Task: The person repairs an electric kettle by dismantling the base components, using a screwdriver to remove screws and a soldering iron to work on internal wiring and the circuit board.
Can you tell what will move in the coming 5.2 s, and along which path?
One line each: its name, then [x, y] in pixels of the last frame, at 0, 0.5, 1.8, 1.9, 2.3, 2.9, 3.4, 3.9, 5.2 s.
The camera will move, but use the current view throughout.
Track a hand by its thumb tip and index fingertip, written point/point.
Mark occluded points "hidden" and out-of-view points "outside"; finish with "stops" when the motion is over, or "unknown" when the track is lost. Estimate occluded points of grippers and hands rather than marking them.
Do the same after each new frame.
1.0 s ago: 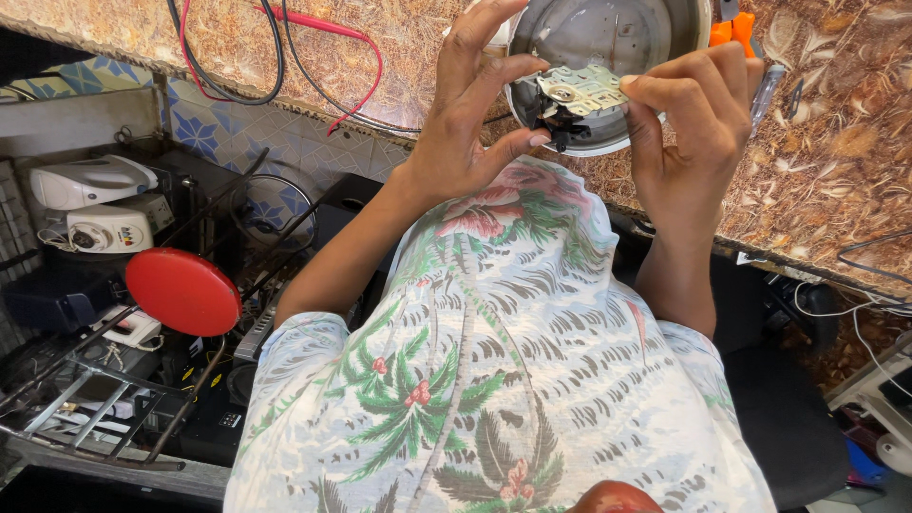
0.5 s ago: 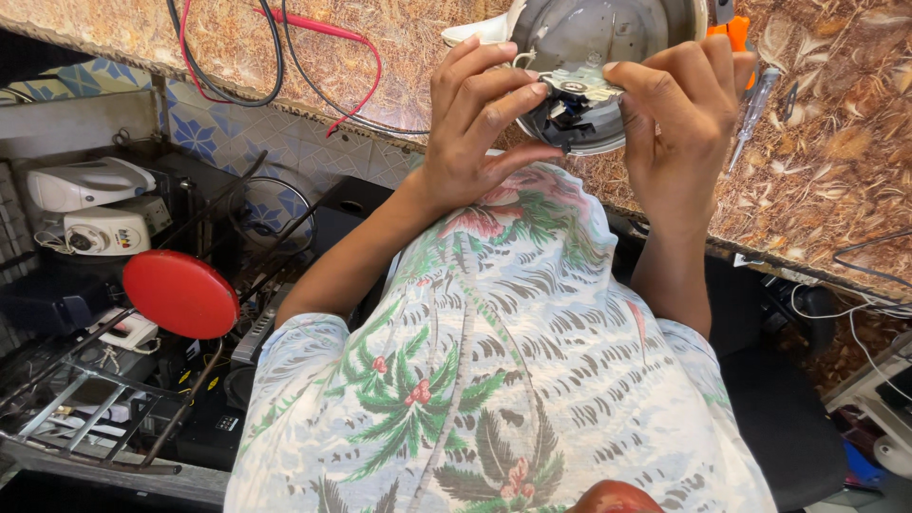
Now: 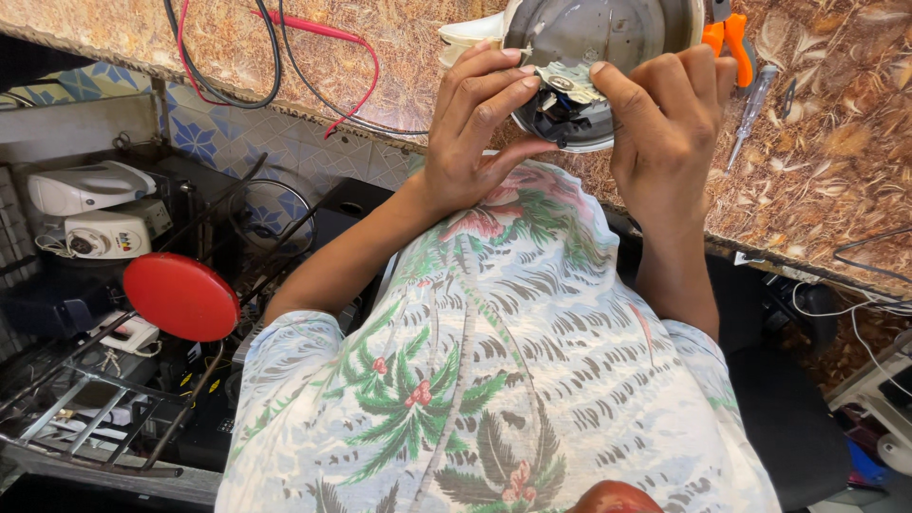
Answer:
white electric kettle with open steel base: [601, 51] [602, 54] [603, 44] [602, 46] [603, 46] [609, 42] [606, 43] [605, 43] [611, 30]
left hand: [558, 140]/[532, 85] [553, 139]/[531, 80] [552, 154]/[524, 91] [551, 153]/[524, 90] [555, 146]/[535, 85] [572, 145]/[562, 95] stops
right hand: [621, 85]/[594, 68] [609, 96]/[589, 77] [570, 141]/[573, 78] [570, 140]/[565, 85] [575, 114]/[563, 88] [596, 138]/[583, 91] [595, 135]/[585, 90] [594, 134]/[584, 90] [588, 116]/[589, 72]

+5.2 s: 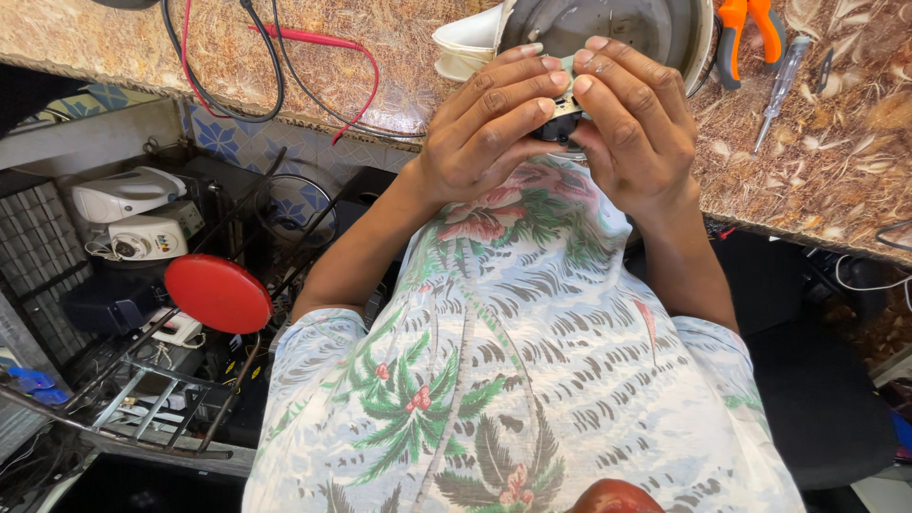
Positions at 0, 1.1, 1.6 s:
metal and black plastic kettle thermostat assembly: [563, 100] [544, 130] [530, 155]
white electric kettle with open steel base: [604, 31] [594, 50] [594, 50]
left hand: [562, 145]/[551, 106] [532, 166]/[513, 130] [518, 172]/[506, 132]
right hand: [579, 132]/[579, 84] [576, 153]/[581, 137] [538, 156]/[548, 113]

